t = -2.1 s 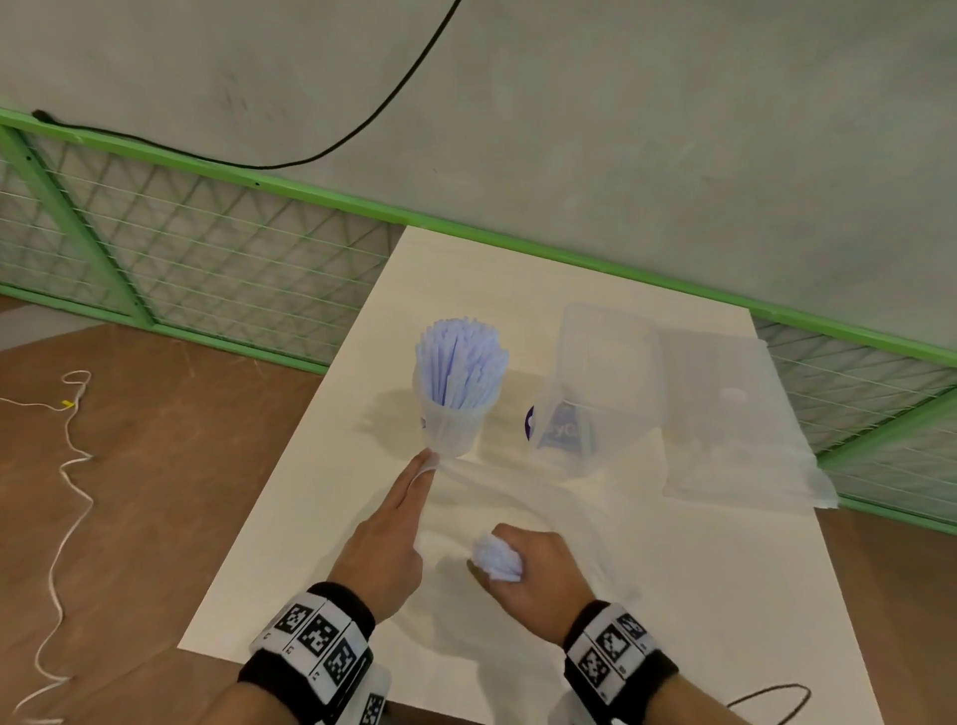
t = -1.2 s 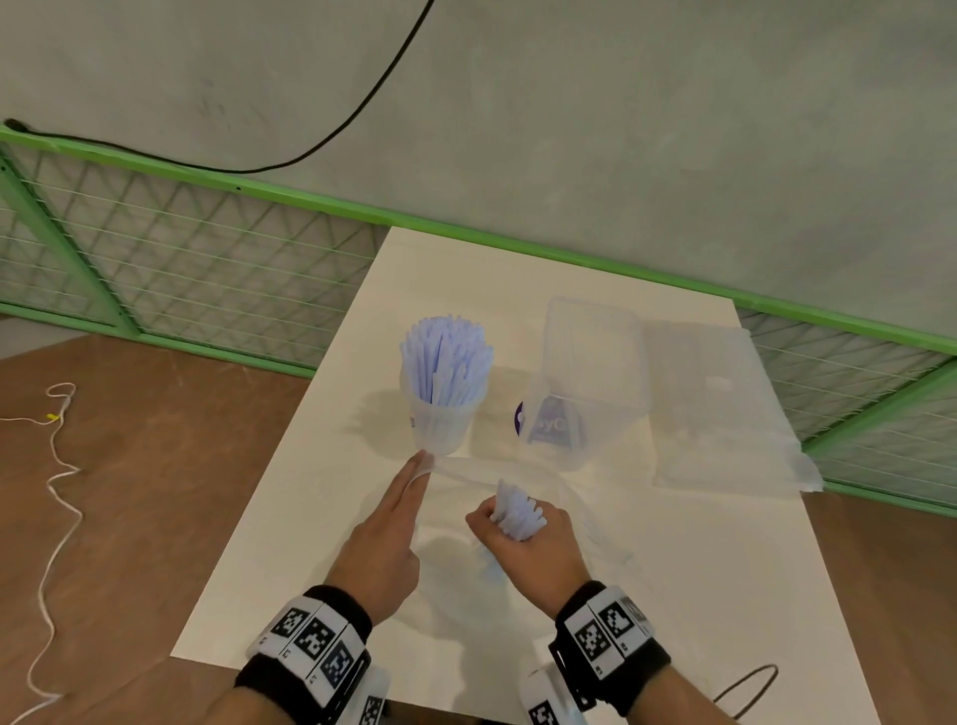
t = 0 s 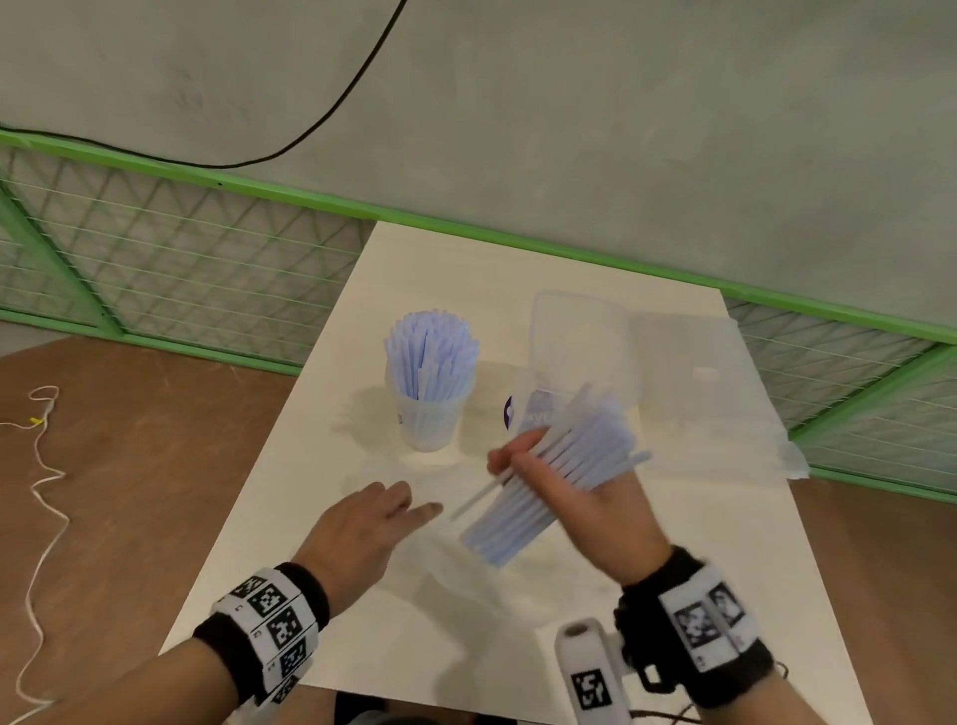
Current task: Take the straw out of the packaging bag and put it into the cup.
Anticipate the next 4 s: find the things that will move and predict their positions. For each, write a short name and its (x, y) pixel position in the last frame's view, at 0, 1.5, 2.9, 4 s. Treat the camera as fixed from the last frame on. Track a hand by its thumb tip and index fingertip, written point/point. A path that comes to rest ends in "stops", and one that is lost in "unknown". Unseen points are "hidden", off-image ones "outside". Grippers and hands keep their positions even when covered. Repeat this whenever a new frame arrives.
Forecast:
bunch of blue wrapped straws: (553, 478) (595, 435) (443, 330) hidden
left hand: (369, 548)/(433, 507) (444, 394)/(449, 340) (417, 290)/(428, 249) (431, 353)/(430, 295)
right hand: (521, 455)/(510, 463) (570, 420)/(576, 431) (405, 358)/(444, 269) (441, 350)/(427, 311)

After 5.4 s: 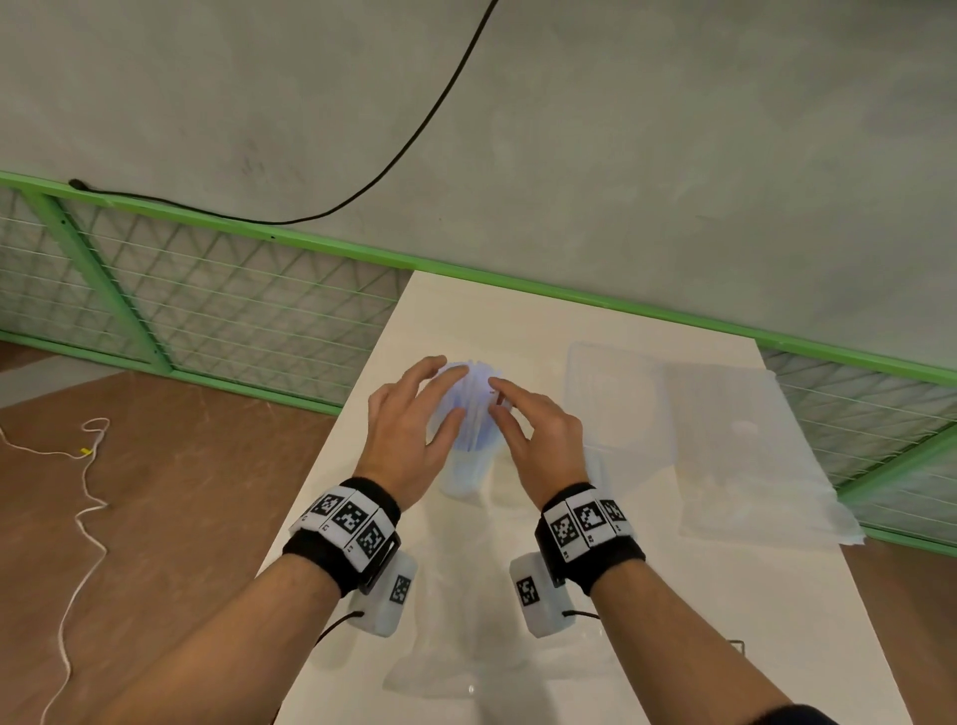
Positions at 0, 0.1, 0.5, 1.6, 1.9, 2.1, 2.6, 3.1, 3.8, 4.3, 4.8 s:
left hand: (455, 407)/(464, 372) (452, 403)/(467, 367) (446, 416)/(465, 396) (423, 496)/(458, 474) unknown
right hand: (499, 408)/(493, 384) (495, 411)/(489, 389) (480, 436)/(479, 420) (469, 421)/(463, 378) unknown

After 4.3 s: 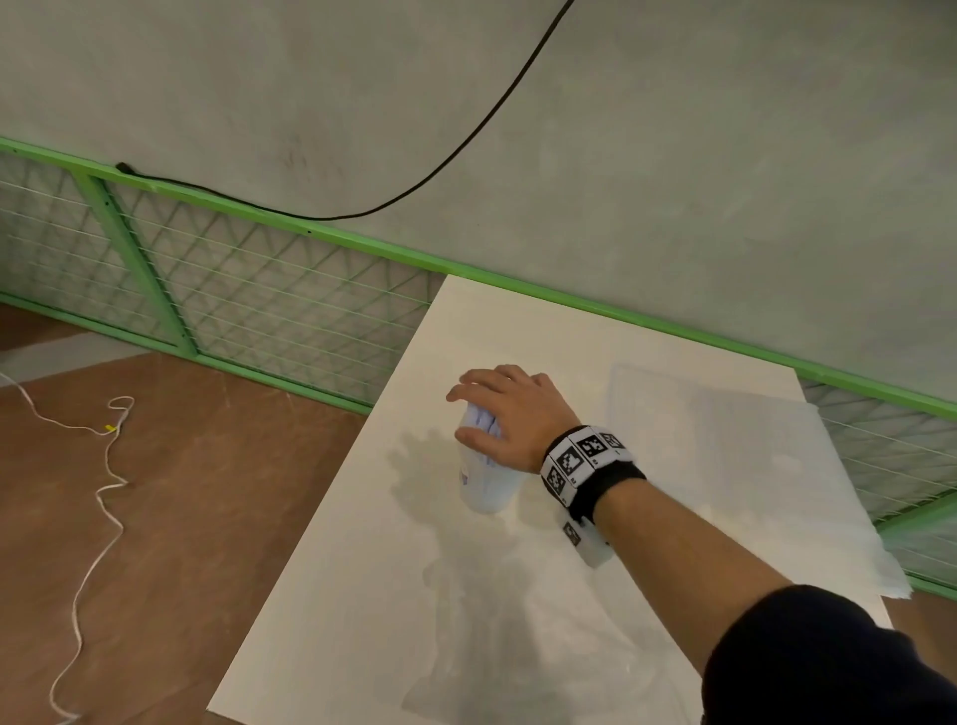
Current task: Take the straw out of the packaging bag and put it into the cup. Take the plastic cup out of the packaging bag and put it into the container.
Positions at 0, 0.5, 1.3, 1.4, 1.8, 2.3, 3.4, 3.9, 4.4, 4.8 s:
thin clear plastic bag: (520, 646) (520, 646) hidden hidden hidden (939, 722) (939, 722) (939, 722) (939, 722) hidden
plastic bag of clear straws: (792, 487) (792, 487) (792, 487) (792, 487) (792, 487) hidden hidden hidden hidden (762, 636)

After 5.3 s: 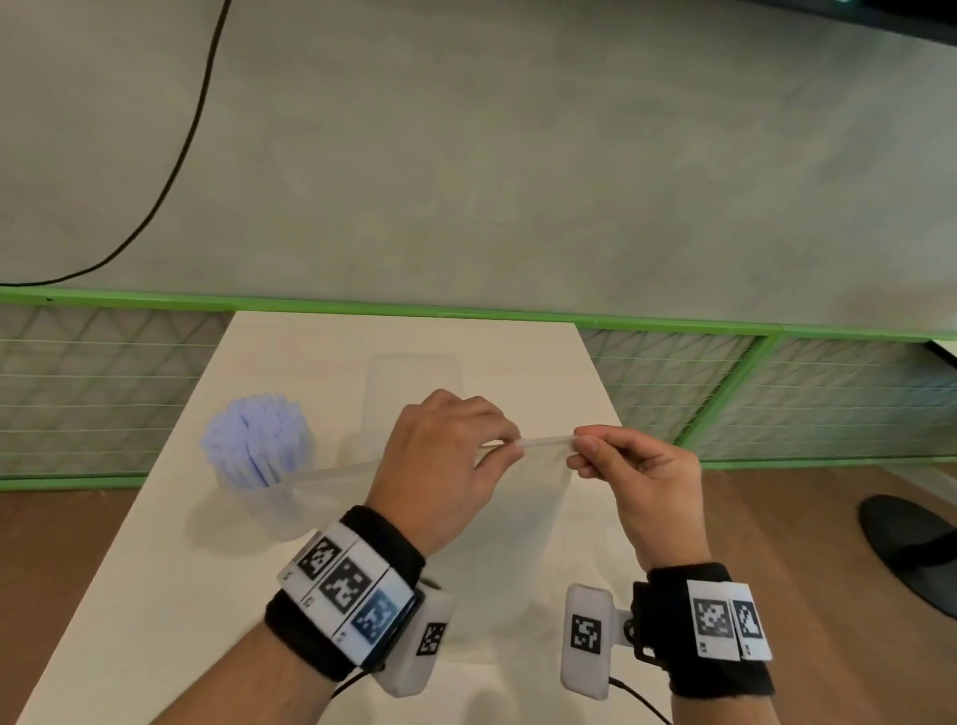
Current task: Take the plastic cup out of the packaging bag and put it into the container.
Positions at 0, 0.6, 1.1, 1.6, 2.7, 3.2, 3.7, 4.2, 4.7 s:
plastic bag of clear straws: (464, 546) (429, 538) (435, 548) (446, 537) (446, 563) (450, 564) (444, 553) (445, 554) (441, 539)
left hand: (525, 447)/(519, 450) (297, 471)/(299, 473) (374, 456)/(356, 505) (392, 533)/(429, 472) (360, 543)/(417, 536) (342, 563)/(382, 543) (381, 586)/(362, 561) (397, 615)/(390, 575) (389, 573)/(396, 578)
right hand: (582, 442)/(581, 434) (583, 430)/(579, 428) (503, 463)/(522, 507) (492, 520)/(464, 454) (538, 517)/(474, 499) (533, 567)/(516, 520) (517, 542)/(509, 527) (493, 577)/(512, 548) (492, 562)/(509, 551)

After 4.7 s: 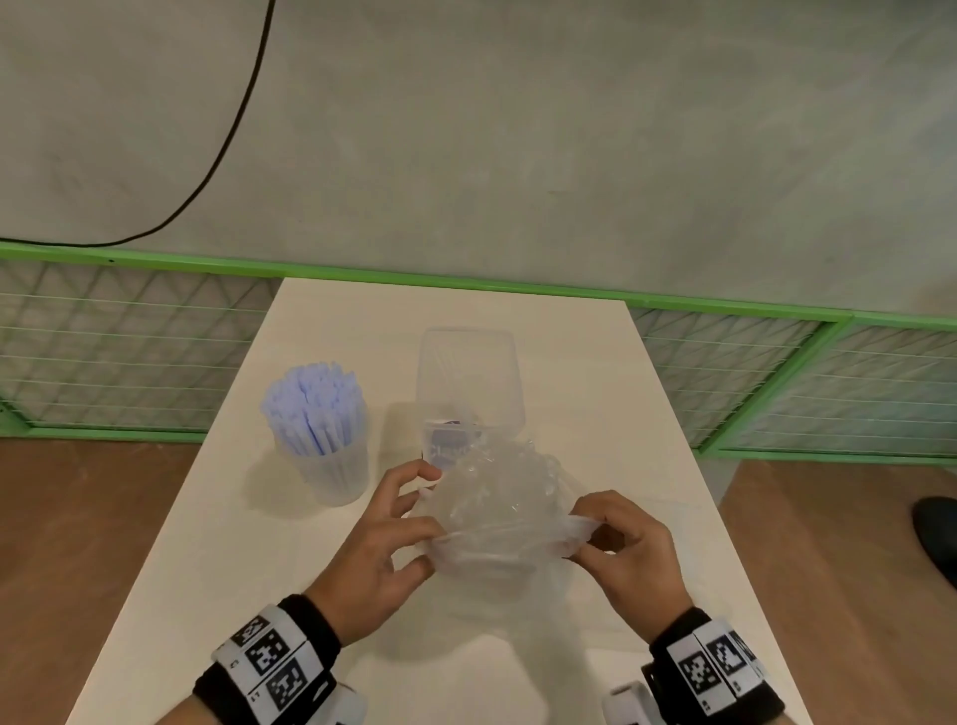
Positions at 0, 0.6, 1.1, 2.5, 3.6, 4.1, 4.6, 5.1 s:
plastic bag of clear straws: (501, 520) (502, 521) (498, 533) (501, 527) (489, 509) (440, 496) (421, 502) (389, 511)
left hand: (448, 551)/(457, 557) (425, 552)/(473, 574) (482, 601)/(477, 602) (455, 571)/(442, 506) (493, 591)/(454, 496) (403, 609)/(367, 463) (398, 599)/(364, 477) (381, 604)/(354, 513)
right hand: (552, 547)/(570, 537) (567, 578)/(544, 589) (526, 612)/(527, 612) (524, 599)/(550, 466) (489, 590)/(511, 497) (423, 564)/(467, 484) (419, 588)/(449, 477) (371, 578)/(429, 483)

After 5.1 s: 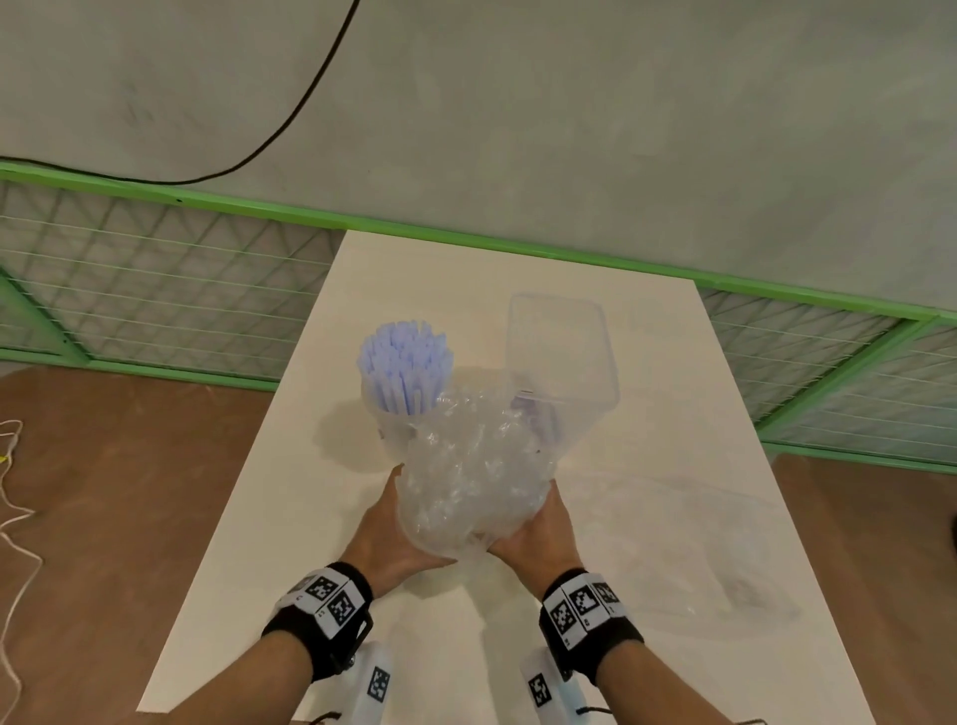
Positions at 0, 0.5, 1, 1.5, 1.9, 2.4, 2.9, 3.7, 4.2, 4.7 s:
plastic bag of clear straws: (474, 475) (471, 480) (464, 479) (454, 473) (460, 475) (461, 473) (458, 474) (463, 476) (457, 470) (452, 468)
bunch of clear straws: hidden hidden hidden hidden (527, 444) (556, 414) (706, 210) (542, 351) stops
left hand: (475, 565)/(436, 474) (461, 564)/(420, 467) (461, 564)/(424, 484) (474, 570)/(426, 478) (467, 561)/(426, 480) (468, 557)/(427, 474) (462, 554)/(424, 478) stops
right hand: (457, 537)/(510, 450) (517, 520)/(533, 436) (508, 477)/(504, 451) (501, 462)/(486, 441) (524, 423)/(518, 402) (542, 337)/(559, 319) (764, 68)/(802, 51) (541, 434)/(508, 387) (507, 457)/(502, 429) (493, 441)/(494, 416)

